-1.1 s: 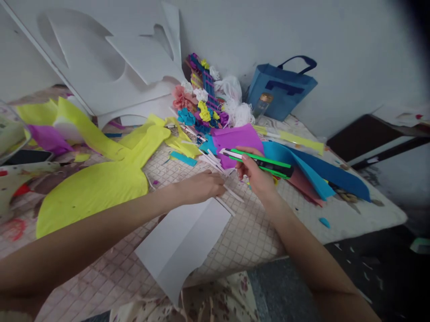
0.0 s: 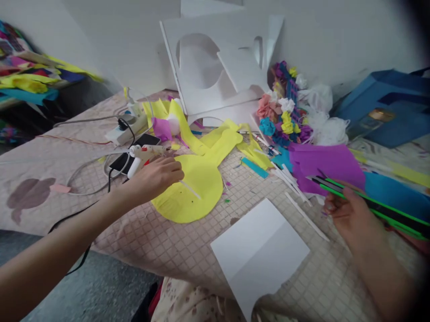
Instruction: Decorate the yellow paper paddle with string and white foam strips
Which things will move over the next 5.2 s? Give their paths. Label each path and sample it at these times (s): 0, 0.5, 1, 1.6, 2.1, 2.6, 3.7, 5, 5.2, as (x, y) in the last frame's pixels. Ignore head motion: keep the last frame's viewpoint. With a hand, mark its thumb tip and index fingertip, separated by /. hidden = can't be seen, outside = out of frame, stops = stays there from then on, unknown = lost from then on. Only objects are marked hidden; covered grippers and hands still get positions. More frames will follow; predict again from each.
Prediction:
green utility knife: (373, 207) hidden hidden (362, 203) (383, 214) (330, 232) (199, 180) (337, 193) (300, 185)
white foam sheet with notched corner: (260, 252) (260, 252) (260, 252) (260, 252) (260, 252) (260, 252) (260, 252) (269, 247) (271, 245)
long white foam strip: (306, 216) (306, 216) (306, 216) (306, 216) (306, 216) (301, 204) (186, 174) (191, 175) (191, 175)
long white foam strip: hidden hidden hidden hidden hidden hidden hidden (287, 182) (265, 167)
left hand: (182, 178)/(179, 184) (182, 198)/(189, 197) (180, 191)/(189, 192) (181, 190)/(188, 193) (177, 188)/(189, 190) unknown

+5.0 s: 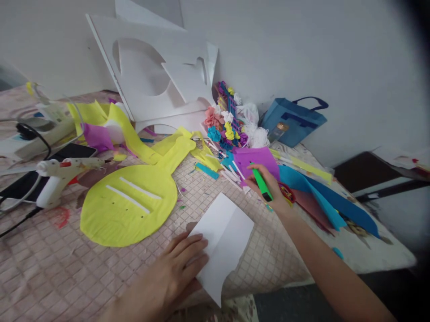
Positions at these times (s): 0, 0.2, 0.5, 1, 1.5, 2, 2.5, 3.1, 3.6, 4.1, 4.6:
green utility knife: (261, 184) (237, 183) (165, 183) (182, 173) (253, 176) (244, 185) (245, 199) (246, 219) (283, 195) (267, 207) (249, 206)
white foam sheet with notched corner: (220, 241) (222, 239) (216, 248) (217, 242) (222, 237) (222, 237) (222, 237) (221, 240) (213, 175) (185, 138) (169, 117)
long white foam strip: (232, 181) (213, 170) (148, 177) (151, 179) stops
thin white foam strip: hidden hidden hidden hidden hidden (228, 175) (228, 183) (228, 195) stops
left hand: (201, 278)/(210, 262) (204, 277)/(210, 261) (204, 278)/(206, 261) (202, 278)/(204, 263) (200, 269)/(208, 259) (200, 267)/(209, 258) (199, 268)/(208, 259) (201, 258)/(204, 231) (183, 182)/(179, 172) unknown
right hand: (247, 183)/(247, 171) (220, 181)/(220, 167) (156, 171)/(155, 174) (171, 168)/(171, 161) (242, 172)/(241, 163) (236, 184)/(233, 176) unknown

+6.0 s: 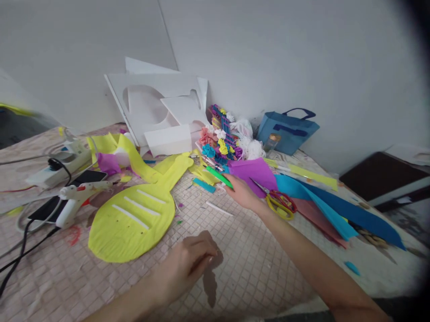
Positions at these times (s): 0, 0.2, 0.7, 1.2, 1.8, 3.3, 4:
green utility knife: (219, 177) (214, 176) (205, 165) (208, 168) stops
short white foam strip: hidden hidden hidden hidden hidden (224, 190) (181, 176)
left hand: (211, 258)/(217, 267) (208, 261)/(214, 266) (207, 262)/(214, 266) (207, 263)/(212, 267) (214, 254)/(216, 260) (211, 250)/(218, 252) (213, 255)/(213, 260)
right hand: (226, 186)/(221, 176) (223, 184)/(217, 174) (215, 172)/(210, 164) (233, 191)/(231, 192) (233, 195)/(232, 196) (226, 200)/(230, 200) (192, 180)/(191, 182)

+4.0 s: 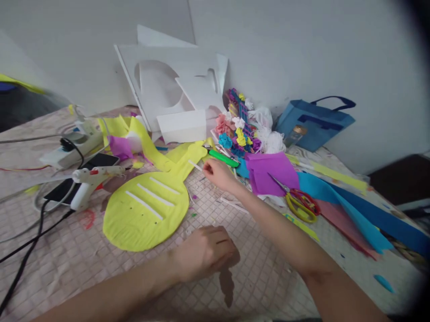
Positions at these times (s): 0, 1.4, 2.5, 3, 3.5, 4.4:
short white foam strip: (196, 165) (188, 162) stops
short white foam strip: hidden (241, 188) (194, 154) (193, 155) (193, 155) hidden
right hand: (207, 171)/(206, 173) (249, 190)/(247, 189) (200, 156)/(199, 158) (207, 150)/(207, 153) (204, 157)/(204, 159) (193, 164)/(192, 164)

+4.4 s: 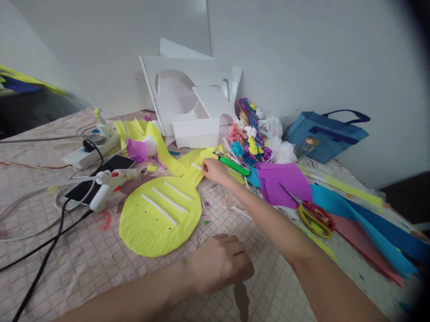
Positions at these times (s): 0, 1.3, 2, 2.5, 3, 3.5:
long white foam strip: (159, 209) (183, 197) (262, 226) (257, 217) (255, 221) (254, 223)
long white foam strip: (169, 199) (184, 195) (261, 222) (255, 213) (253, 218) (251, 219)
long white foam strip: (178, 191) (184, 193) (258, 219) (252, 212) (250, 215) (249, 217)
short white foam strip: (198, 167) (260, 196) (269, 186) (264, 188) hidden hidden
short white foam strip: hidden (264, 193) (270, 182) (264, 185) (263, 192) hidden
left hand: (250, 271)/(245, 270) (177, 193)/(183, 195) (247, 221)/(254, 222) (247, 212)/(251, 214) (241, 218)/(247, 218) (238, 221)/(246, 220)
right hand: (205, 169)/(203, 170) (269, 203)/(269, 204) (270, 191)/(271, 192) (266, 195)/(267, 195) (269, 196)/(265, 198) (244, 171)/(240, 173)

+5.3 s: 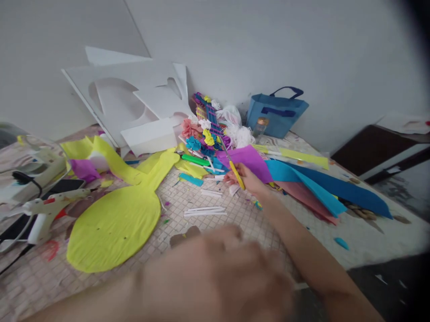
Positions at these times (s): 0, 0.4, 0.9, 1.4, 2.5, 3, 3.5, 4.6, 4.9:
short white foam strip: (211, 194) (213, 192) (191, 178) (201, 193) (200, 184) (193, 178) stops
red and yellow scissors: (234, 170) (248, 165) (246, 171) (230, 180) (226, 189) (223, 195) stops
right hand: (228, 175)/(232, 170) (240, 169)/(240, 167) (238, 171)/(237, 178) (220, 187)/(225, 183) (220, 196)/(224, 188) (217, 204)/(222, 195) (215, 206)/(220, 195) (217, 204)/(222, 201) (219, 203)/(224, 200)

